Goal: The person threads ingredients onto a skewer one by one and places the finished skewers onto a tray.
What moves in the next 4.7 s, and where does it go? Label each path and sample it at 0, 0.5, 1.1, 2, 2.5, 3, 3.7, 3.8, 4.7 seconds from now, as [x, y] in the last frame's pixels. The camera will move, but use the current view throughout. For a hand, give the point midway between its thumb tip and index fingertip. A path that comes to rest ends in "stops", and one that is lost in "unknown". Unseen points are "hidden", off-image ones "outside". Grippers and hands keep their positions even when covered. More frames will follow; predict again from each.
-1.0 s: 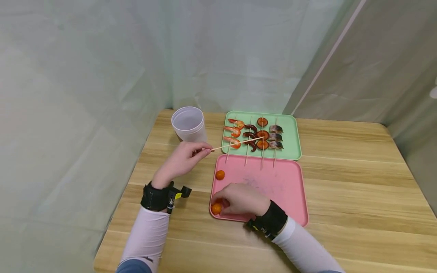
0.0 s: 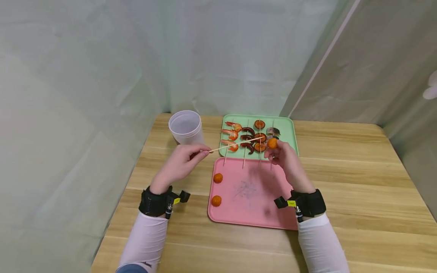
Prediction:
thin wooden skewer: [234, 145] [239, 149] [242, 149] [242, 149] [241, 151] [253, 153] [251, 152] [250, 152] [238, 138]
orange meatball: [272, 143] [276, 142] [278, 143] [275, 143] [265, 145] [242, 156] [233, 158] [233, 158] [221, 147]
left hand: [202, 154] [206, 156] [207, 158] [208, 158] [209, 158] [221, 163] [220, 164] [220, 164] [208, 155]
right hand: [264, 144] [269, 140] [270, 140] [267, 140] [256, 143] [234, 155] [224, 162] [224, 160] [213, 180]

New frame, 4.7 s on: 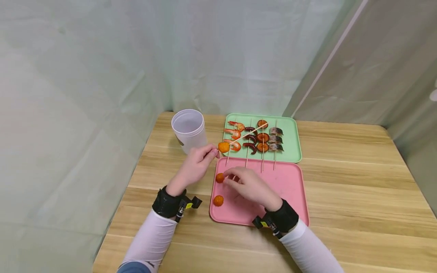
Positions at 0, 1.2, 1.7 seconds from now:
thin wooden skewer: [241, 138] [234, 134] [233, 135]
orange meatball: [218, 200] [219, 202] [228, 188]
right hand: [215, 180] [209, 205] [218, 191]

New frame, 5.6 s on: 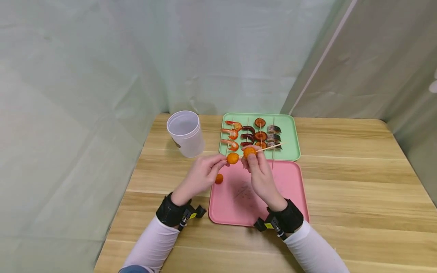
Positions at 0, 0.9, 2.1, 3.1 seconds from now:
thin wooden skewer: [253, 152] [250, 147] [234, 135] [234, 137]
orange meatball: [233, 159] [228, 155] [214, 146] [216, 147]
orange meatball: [249, 153] [245, 150] [229, 139] [229, 140]
orange meatball: [218, 178] [218, 178] [217, 179] [237, 173]
left hand: [220, 164] [215, 162] [203, 153] [203, 154]
right hand: [238, 152] [236, 151] [206, 181] [225, 175]

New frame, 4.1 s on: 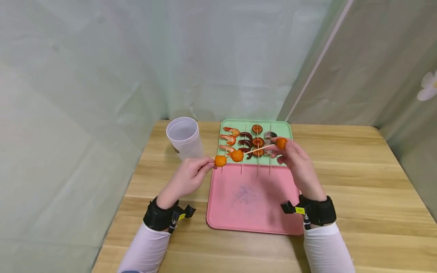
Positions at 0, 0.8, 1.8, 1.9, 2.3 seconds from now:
orange meatball: [281, 143] [274, 150] [266, 151] stops
right hand: [271, 142] [262, 151] [252, 151] stops

